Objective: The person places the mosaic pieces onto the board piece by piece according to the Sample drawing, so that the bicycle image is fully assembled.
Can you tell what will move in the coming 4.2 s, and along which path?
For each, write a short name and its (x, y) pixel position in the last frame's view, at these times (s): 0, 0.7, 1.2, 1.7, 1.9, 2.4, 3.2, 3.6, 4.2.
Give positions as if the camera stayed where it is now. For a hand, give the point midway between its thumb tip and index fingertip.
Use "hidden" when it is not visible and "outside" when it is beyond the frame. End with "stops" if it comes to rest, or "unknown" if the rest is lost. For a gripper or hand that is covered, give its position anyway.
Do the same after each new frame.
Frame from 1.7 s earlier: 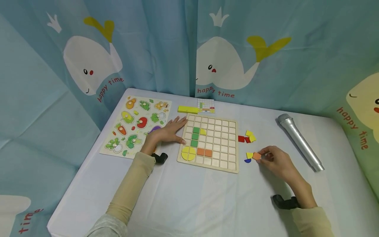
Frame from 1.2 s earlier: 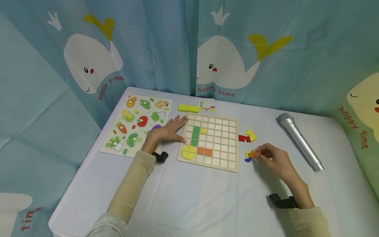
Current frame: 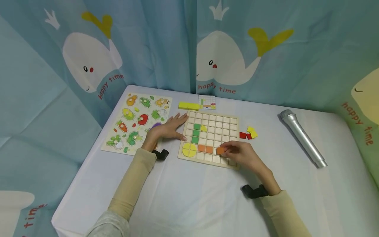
red quarter-circle tile: (249, 136) (249, 136) (249, 136) (249, 136) (249, 136) (250, 137) (248, 138) (243, 139) (232, 142)
right hand: (230, 152) (227, 152) (241, 148) (259, 138) (258, 138) (259, 138) (256, 139) (251, 139) (240, 142)

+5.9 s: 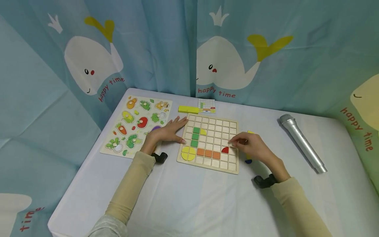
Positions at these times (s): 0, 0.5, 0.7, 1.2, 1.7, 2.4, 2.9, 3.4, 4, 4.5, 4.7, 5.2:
red square tile: (242, 141) (242, 141) (242, 140) (242, 139) (242, 140) (238, 145) (233, 151) stops
right hand: (240, 144) (250, 140) (252, 140) (251, 139) (252, 141) (248, 145) (242, 150) (242, 149) (250, 143) (260, 137) (260, 135) (257, 134)

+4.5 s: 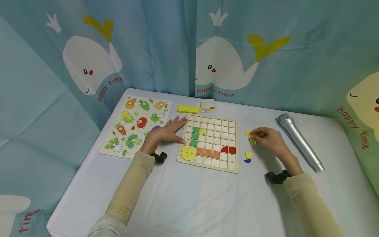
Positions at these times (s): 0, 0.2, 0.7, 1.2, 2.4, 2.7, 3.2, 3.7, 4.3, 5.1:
yellow quarter-circle tile: (248, 133) (249, 133) (249, 133) (248, 133) (237, 145) (231, 150) (225, 156) stops
right hand: (259, 137) (259, 135) (256, 133) (257, 133) (245, 144) (240, 150) (233, 156) (233, 155) (239, 151) (256, 150)

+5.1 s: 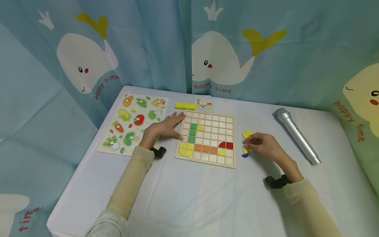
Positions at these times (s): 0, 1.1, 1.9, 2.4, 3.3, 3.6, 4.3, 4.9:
yellow quarter-circle tile: (245, 150) (243, 147) (236, 145) (230, 151) stops
right hand: (253, 145) (250, 148) (243, 147) (238, 150) (237, 150) (243, 146) (258, 136) (252, 136)

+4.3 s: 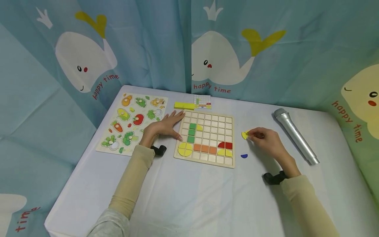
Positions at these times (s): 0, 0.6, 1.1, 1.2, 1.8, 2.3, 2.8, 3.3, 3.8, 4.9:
yellow quarter-circle tile: (245, 135) (244, 134) (243, 136) (242, 136) (236, 142) (227, 149) (222, 157) stops
right hand: (257, 136) (251, 136) (251, 137) (250, 137) (245, 141) (235, 148) (229, 155) (228, 158) stops

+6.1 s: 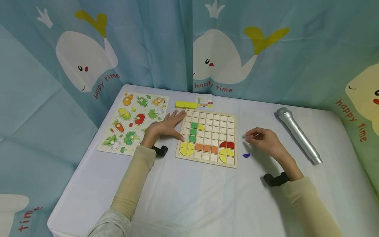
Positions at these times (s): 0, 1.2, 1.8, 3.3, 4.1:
yellow quarter-circle tile: hidden (249, 131) (248, 135) (231, 160) (230, 159)
right hand: (254, 139) (259, 134) (258, 136) (239, 159) (242, 156)

